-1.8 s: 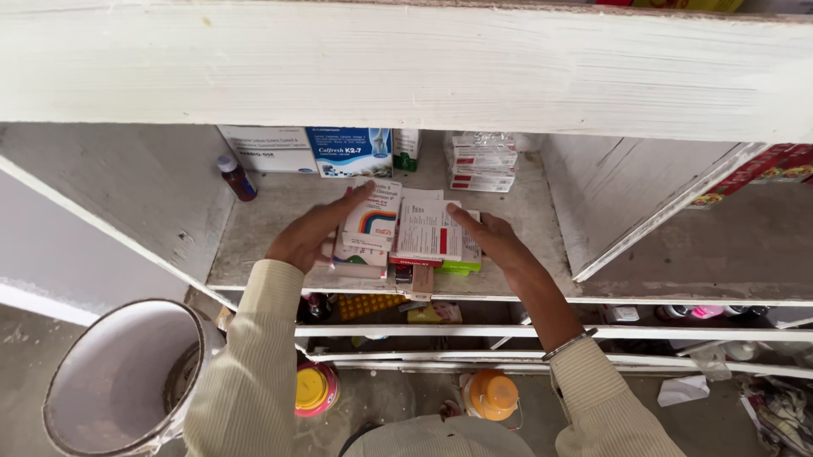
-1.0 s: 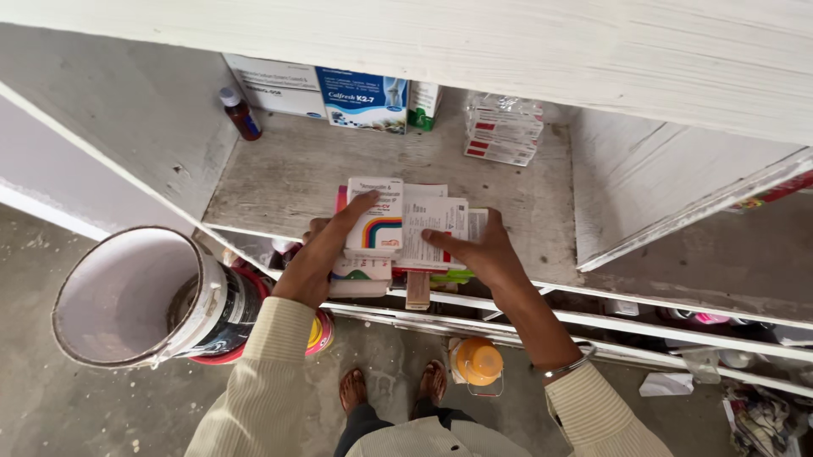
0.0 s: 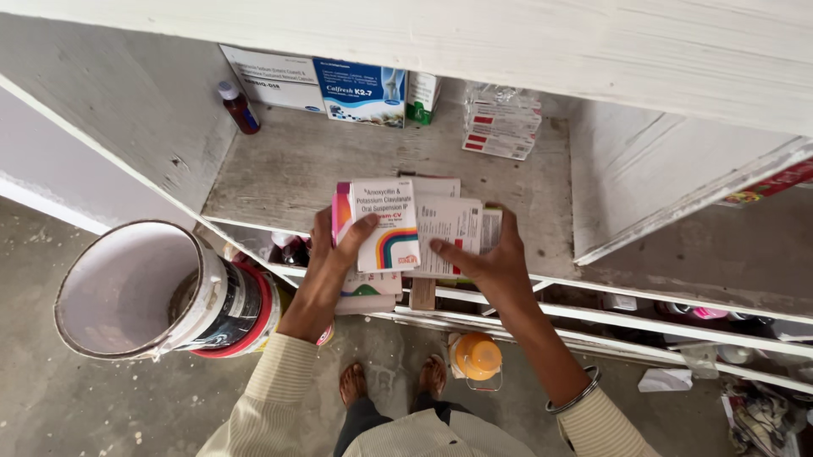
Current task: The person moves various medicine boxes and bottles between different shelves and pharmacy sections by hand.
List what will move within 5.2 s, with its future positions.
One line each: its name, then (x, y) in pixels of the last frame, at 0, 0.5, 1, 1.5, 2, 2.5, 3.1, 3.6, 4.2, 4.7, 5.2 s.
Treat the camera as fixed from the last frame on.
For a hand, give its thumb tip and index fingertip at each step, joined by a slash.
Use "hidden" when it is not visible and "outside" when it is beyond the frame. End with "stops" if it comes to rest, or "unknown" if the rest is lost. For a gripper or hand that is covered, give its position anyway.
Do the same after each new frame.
stack of assorted medicine boxes: (410, 241) (489, 253) outside hidden hidden hidden hidden hidden hidden hidden hidden
left hand: (369, 224)/(359, 212) (445, 243)/(421, 207) outside unknown
right hand: (435, 248)/(475, 213) (529, 263)/(592, 203) outside unknown

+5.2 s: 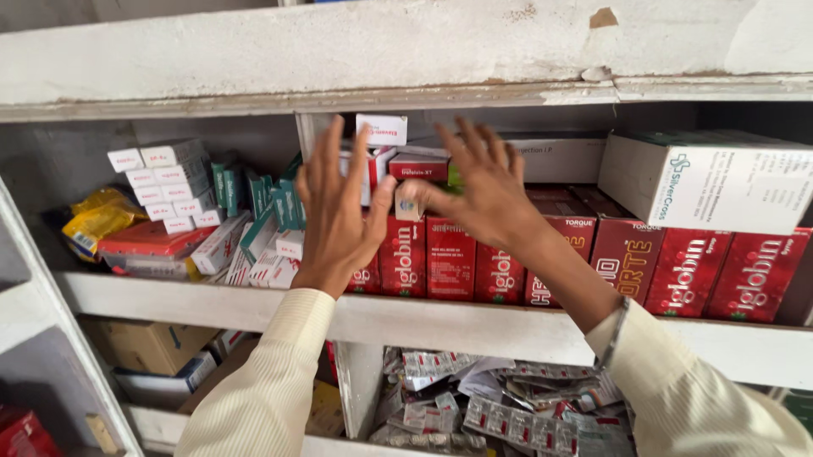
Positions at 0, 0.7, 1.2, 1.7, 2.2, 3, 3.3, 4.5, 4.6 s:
left hand: (390, 184)/(371, 133) outside unknown
right hand: (411, 201)/(439, 132) outside/(398, 402) unknown

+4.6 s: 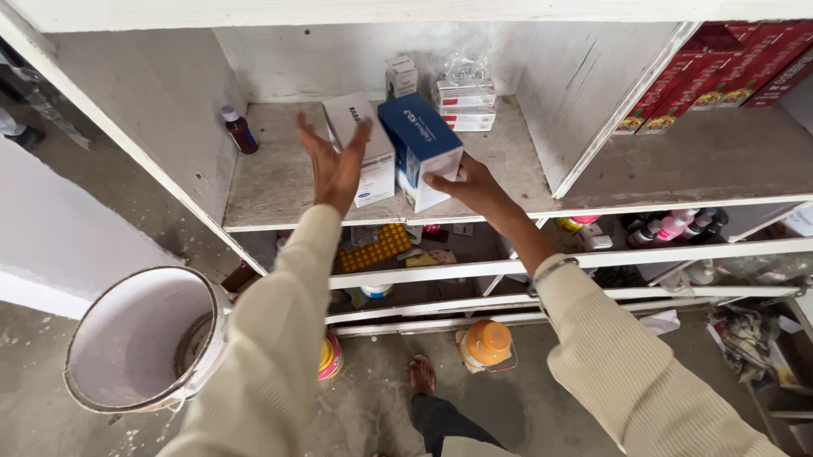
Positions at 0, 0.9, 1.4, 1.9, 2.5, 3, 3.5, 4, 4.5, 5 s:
blue Calfresh K2-7 box: (420, 147) (538, 172) outside hidden hidden hidden hidden hidden hidden hidden
white Rabbiq-DSR box: (360, 149) (495, 194) outside hidden hidden hidden hidden hidden hidden hidden
left hand: (372, 141)/(312, 118) (533, 266)/(458, 203) outside unknown
right hand: (424, 186)/(432, 159) (564, 234)/(557, 207) outside unknown

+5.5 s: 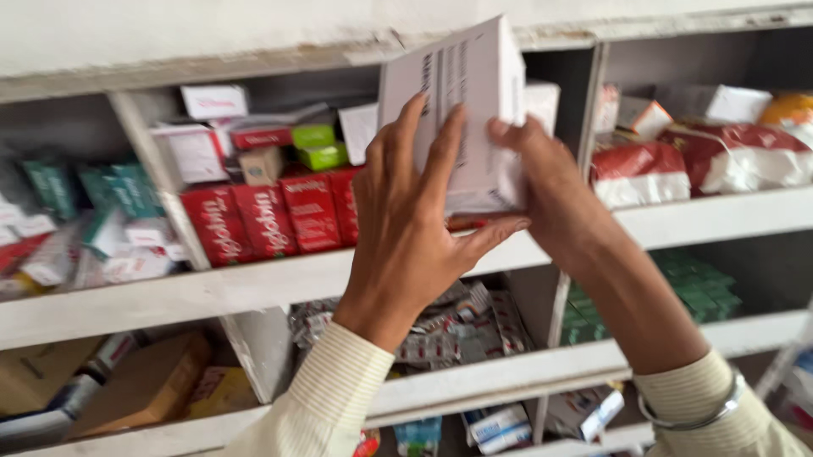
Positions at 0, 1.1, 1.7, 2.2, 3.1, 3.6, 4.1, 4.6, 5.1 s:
white Rabbiq-DSR box: (455, 121) outside (754, 276) (674, 300) (665, 273) hidden hidden hidden hidden
left hand: (513, 221)/(445, 109) outside (781, 348)/(673, 268) (680, 335)/(629, 304) (578, 355)/(544, 348) unknown
right hand: (492, 129)/(476, 127) outside/(807, 95) outside/(726, 253) (685, 339)/(659, 308) (666, 305)/(625, 294) unknown

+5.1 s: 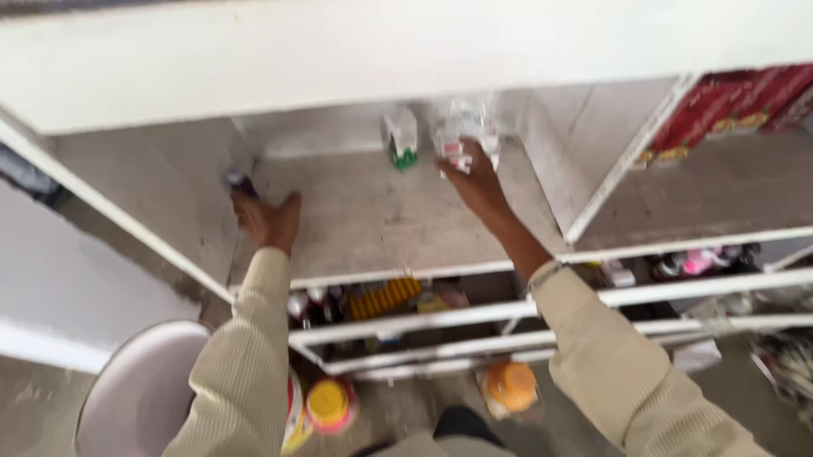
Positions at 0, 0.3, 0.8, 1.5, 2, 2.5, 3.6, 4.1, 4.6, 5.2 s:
small brown bottle with white cap: (241, 187) (257, 175) (305, 189) (371, 188) (382, 202) (383, 202) (447, 251) (728, 323) outside outside
small white and green carton: (401, 140) (401, 140) (409, 142) (393, 181) (400, 181) (396, 183) (472, 213) (797, 276) outside outside
clear plastic bag of red and white boxes: (466, 142) (466, 142) (466, 142) (466, 142) (490, 162) (463, 182) (564, 228) outside outside outside
left hand: (301, 201)/(232, 197) (288, 186)/(238, 174) (305, 202)/(283, 179) (395, 188)/(365, 175) (410, 203)/(390, 186) (412, 203)/(397, 191) (510, 248)/(484, 216) outside outside outside
right hand: (439, 155)/(459, 133) (404, 154)/(429, 125) (394, 162)/(438, 126) (392, 212)/(407, 176) (480, 171)/(521, 142) (473, 206)/(495, 154) (587, 292)/(616, 193) outside outside unknown

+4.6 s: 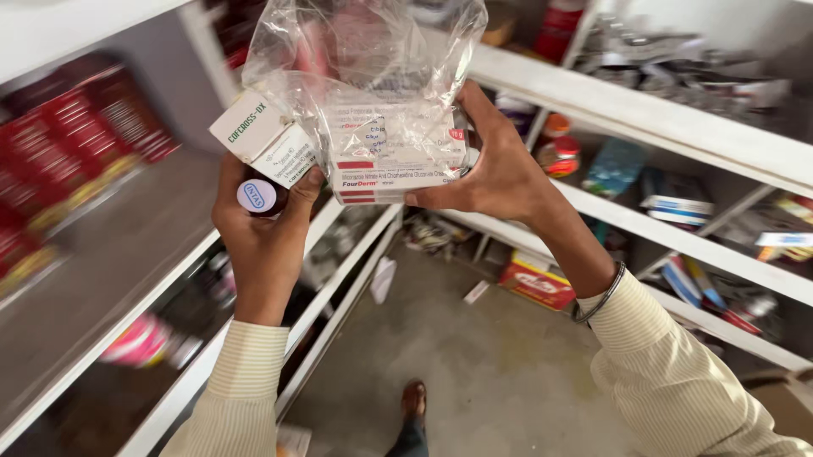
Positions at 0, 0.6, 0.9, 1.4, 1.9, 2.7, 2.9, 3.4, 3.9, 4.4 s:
small brown bottle with white cap: (259, 197) (524, 61) (597, 74) (588, 85) (569, 91) (541, 99) stops
small white and green carton: (266, 140) (548, 24) (618, 53) (603, 70) (575, 95) (562, 89) stops
clear plastic bag of red and white boxes: (387, 133) (626, 51) (674, 82) (642, 107) (630, 119) (616, 104) stops
left hand: (318, 169)/(280, 137) (578, 46)/(563, 23) (641, 68)/(631, 48) (618, 86)/(607, 74) (602, 99)/(579, 68) (785, 66)/(768, 73) outside outside outside outside
right hand: (415, 198)/(426, 85) (626, 88)/(671, 14) (674, 111)/(721, 57) (649, 127)/(676, 106) (644, 128)/(676, 100) outside/(808, 73) outside outside outside outside

